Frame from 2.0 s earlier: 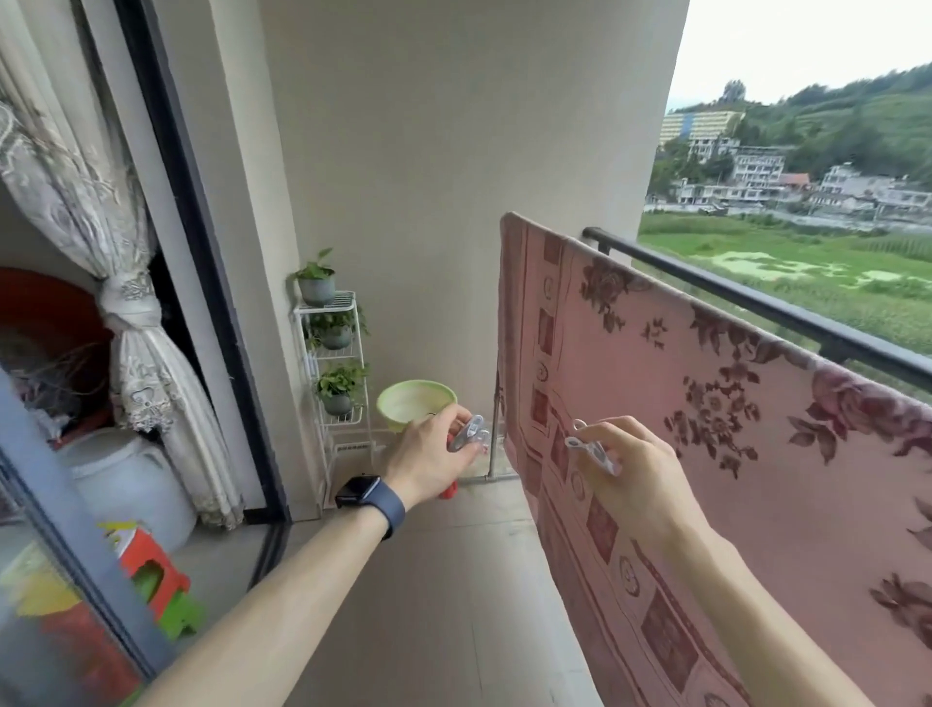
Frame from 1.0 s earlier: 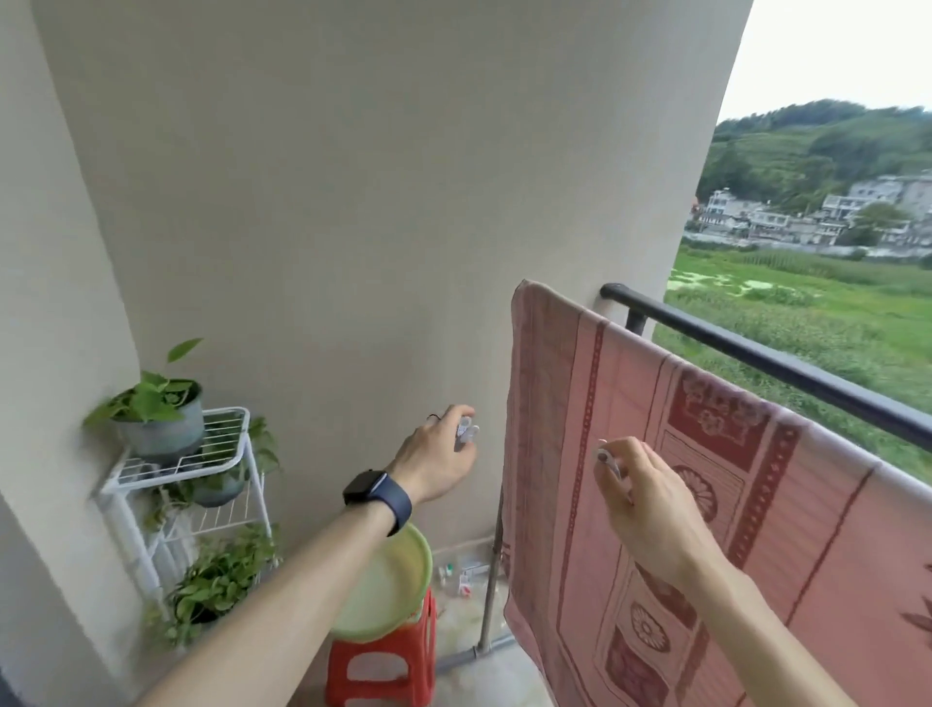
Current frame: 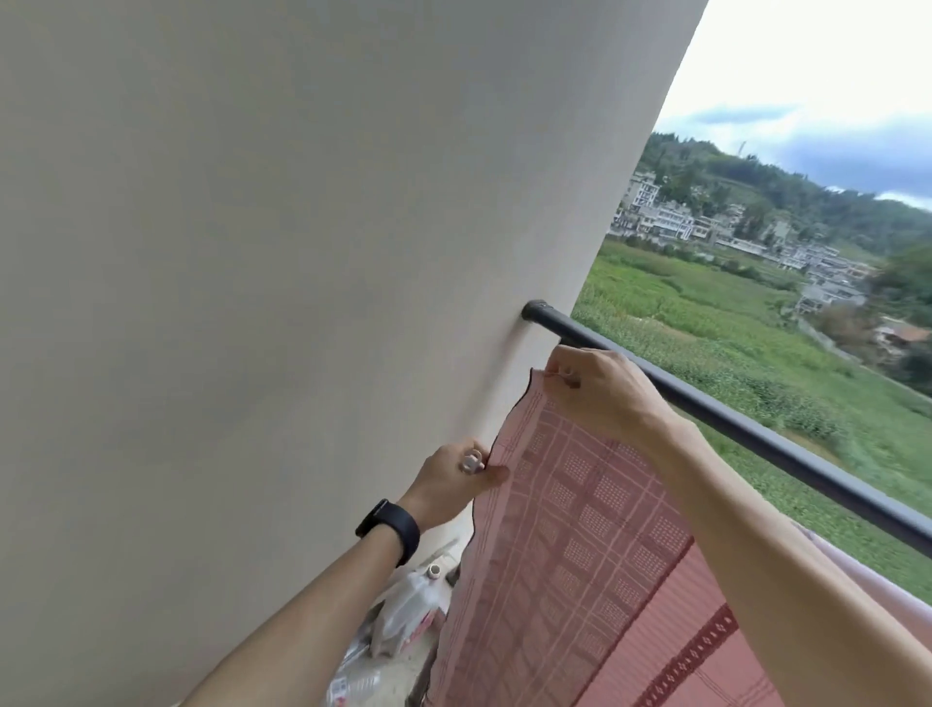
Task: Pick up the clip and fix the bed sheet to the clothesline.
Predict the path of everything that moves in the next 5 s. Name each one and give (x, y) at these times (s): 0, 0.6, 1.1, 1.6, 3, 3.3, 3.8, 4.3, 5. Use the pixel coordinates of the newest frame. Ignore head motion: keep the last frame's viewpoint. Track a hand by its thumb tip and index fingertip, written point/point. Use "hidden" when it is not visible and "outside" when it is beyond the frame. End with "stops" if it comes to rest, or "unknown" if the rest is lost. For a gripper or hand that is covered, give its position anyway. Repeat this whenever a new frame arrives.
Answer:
clear plastic clip: (569, 378) (550, 392) (563, 377) (576, 362) (590, 340) (580, 324) (600, 359) (628, 347) hidden
clear plastic clip: (472, 464) (488, 426) (481, 399) (504, 378) (525, 375) (536, 369) (526, 437) (517, 503) (567, 607)
pink patterned bed sheet: (626, 568) (568, 559) (565, 543) (559, 548) (602, 529) (608, 511) (626, 509) (700, 508) (700, 508)
left hand: (507, 468)/(486, 475) (523, 437)/(514, 395) (522, 405)/(513, 398) (541, 382)/(535, 387) (561, 361)/(559, 369) (572, 356)/(569, 365) (582, 357)/(583, 367) (521, 484)/(540, 483) (552, 620)/(552, 607)
right hand: (552, 372)/(554, 384) (515, 396)/(518, 389) (528, 379)/(568, 401) (538, 355)/(548, 369) (554, 318)/(561, 301) (554, 296)/(554, 285) (561, 338)/(567, 330) (525, 485)/(526, 471) (577, 601)/(581, 583)

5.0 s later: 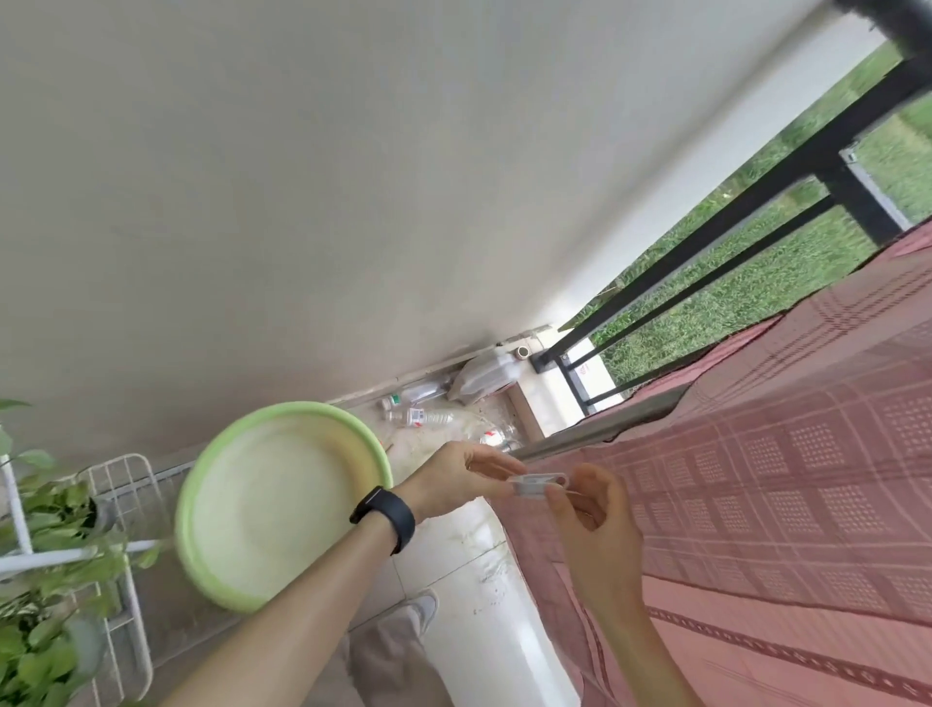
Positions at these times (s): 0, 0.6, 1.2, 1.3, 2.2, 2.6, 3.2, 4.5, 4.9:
clear plastic clip: (537, 484) (614, 456) (588, 454) (590, 447) (579, 448) (563, 432) (536, 415) (504, 424) (507, 438)
pink patterned bed sheet: (757, 510) (789, 543) (791, 531) (796, 525) (828, 549) (786, 545) (733, 555) (714, 598) (707, 576)
left hand: (514, 486)/(522, 470) (597, 436)/(590, 430) (543, 412)/(553, 403) (542, 432)/(546, 430) (535, 476)/(528, 470) (524, 442)/(522, 426) (539, 426)/(530, 428) (503, 442)/(499, 445) (500, 434)/(502, 435)
right hand: (551, 489)/(566, 470) (610, 469)/(628, 434) (601, 461)/(589, 427) (596, 447)/(593, 426) (566, 451)/(575, 434) (555, 435)/(559, 420) (524, 397)/(536, 382) (500, 415)/(503, 398) (509, 412)/(502, 409)

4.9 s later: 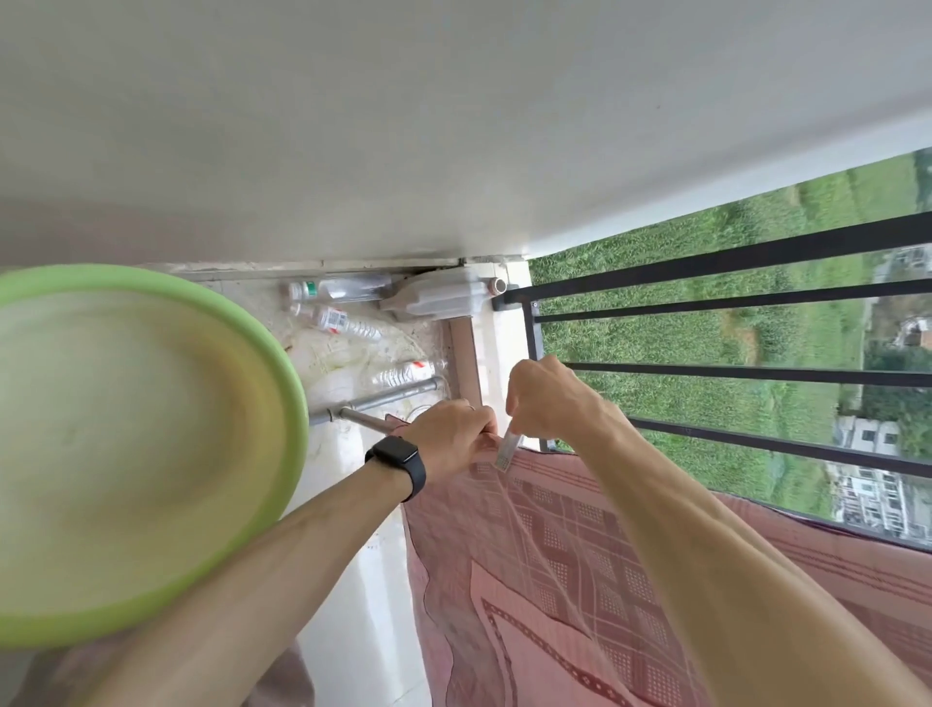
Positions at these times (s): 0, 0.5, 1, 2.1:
pink patterned bed sheet: (612, 583) (699, 561) stops
left hand: (491, 431)/(488, 429) (470, 437)/(472, 424) (692, 551)/(680, 493) unknown
right hand: (526, 416)/(515, 406) (516, 417)/(519, 379) outside/(787, 666) unknown

